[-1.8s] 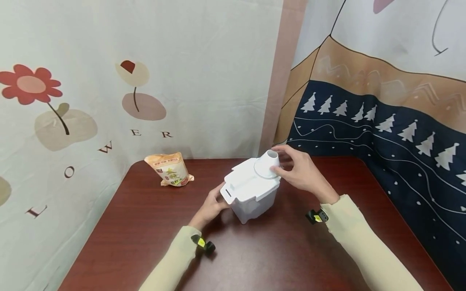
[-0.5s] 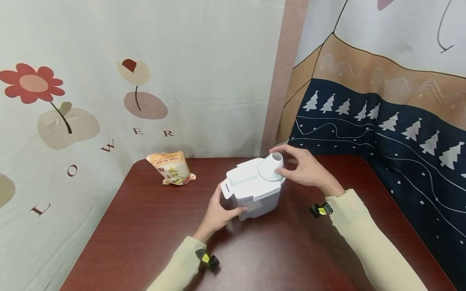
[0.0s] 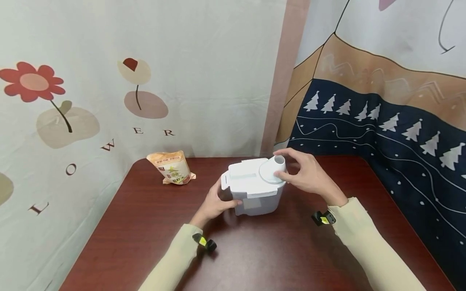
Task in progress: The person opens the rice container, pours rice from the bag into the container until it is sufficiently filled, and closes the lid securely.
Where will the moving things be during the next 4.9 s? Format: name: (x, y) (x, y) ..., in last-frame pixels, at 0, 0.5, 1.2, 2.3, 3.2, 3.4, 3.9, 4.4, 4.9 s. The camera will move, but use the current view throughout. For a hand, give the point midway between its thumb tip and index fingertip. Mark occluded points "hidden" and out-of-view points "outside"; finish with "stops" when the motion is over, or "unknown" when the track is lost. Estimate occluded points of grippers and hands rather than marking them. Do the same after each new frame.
translucent plastic rice container: (257, 202) (257, 202) (256, 202) (245, 206) stops
right hand: (269, 165) (269, 167) (260, 178) (243, 192) (243, 190) (242, 189) (240, 189) (243, 195) (246, 195)

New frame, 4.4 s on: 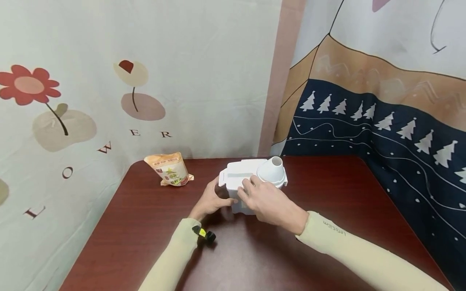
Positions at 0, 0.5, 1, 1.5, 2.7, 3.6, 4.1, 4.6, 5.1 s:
translucent plastic rice container: (240, 207) (242, 207) (243, 206) (244, 206) (256, 204) stops
right hand: (241, 195) (243, 196) (241, 197) (240, 195) (277, 159) (279, 173) stops

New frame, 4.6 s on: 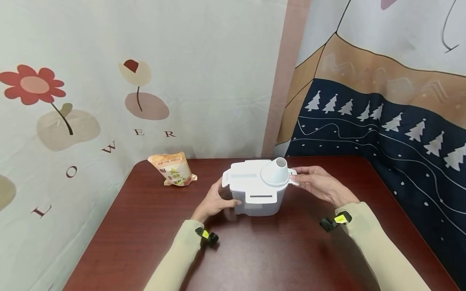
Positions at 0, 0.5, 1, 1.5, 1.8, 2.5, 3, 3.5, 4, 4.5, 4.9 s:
translucent plastic rice container: (259, 205) (259, 205) (259, 205) (259, 205) (259, 205) (258, 206) (259, 206) (258, 206) (258, 203) (257, 192) (258, 190)
white latching lid with spout: (258, 179) (258, 179) (257, 179) (257, 179) (257, 179) (257, 179) (253, 180) (253, 180) (254, 175) (268, 161) (287, 158)
right hand: (284, 174) (284, 174) (285, 168) (271, 168) (258, 170) (241, 171) (241, 173) (241, 173) (244, 167) (264, 153) (284, 149)

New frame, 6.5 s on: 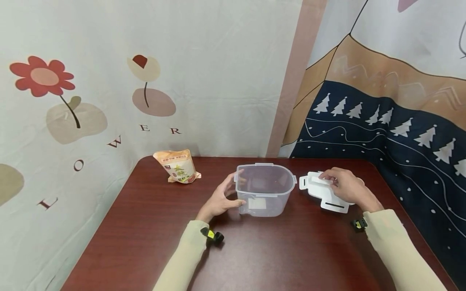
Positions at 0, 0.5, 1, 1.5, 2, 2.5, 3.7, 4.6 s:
left hand: (238, 187) (238, 187) (238, 187) (238, 187) (238, 187) (238, 187) (238, 187) (214, 166)
right hand: (321, 183) (318, 190) (316, 191) (310, 186) (295, 181) (280, 181) (271, 185) (270, 185)

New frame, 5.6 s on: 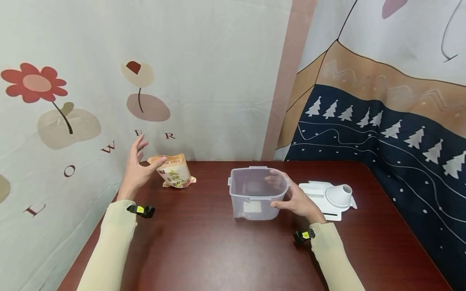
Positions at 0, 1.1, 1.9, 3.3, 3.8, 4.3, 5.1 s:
left hand: (146, 147) (164, 166) (167, 171) (173, 171) (175, 170) stops
right hand: (264, 187) (264, 188) (264, 188) (264, 187) (264, 187) (272, 180) (263, 175)

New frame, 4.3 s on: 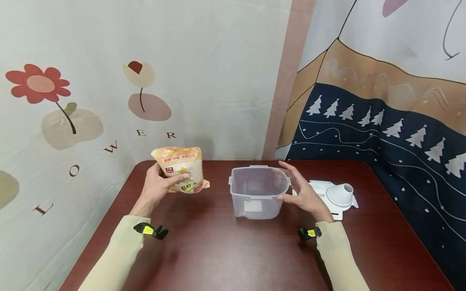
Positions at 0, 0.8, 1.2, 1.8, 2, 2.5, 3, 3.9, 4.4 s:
orange and white rice bag: (181, 170) (181, 167) (182, 166) (186, 162) (188, 162) (189, 165) (191, 170) (202, 172) (204, 173)
left hand: (177, 169) (176, 166) (177, 165) (181, 162) (183, 163) (183, 166) (185, 172) (196, 175) (194, 175)
right hand: (272, 179) (263, 174) (242, 180) (210, 180) (205, 179) (201, 180) (195, 183) (199, 183) (200, 181)

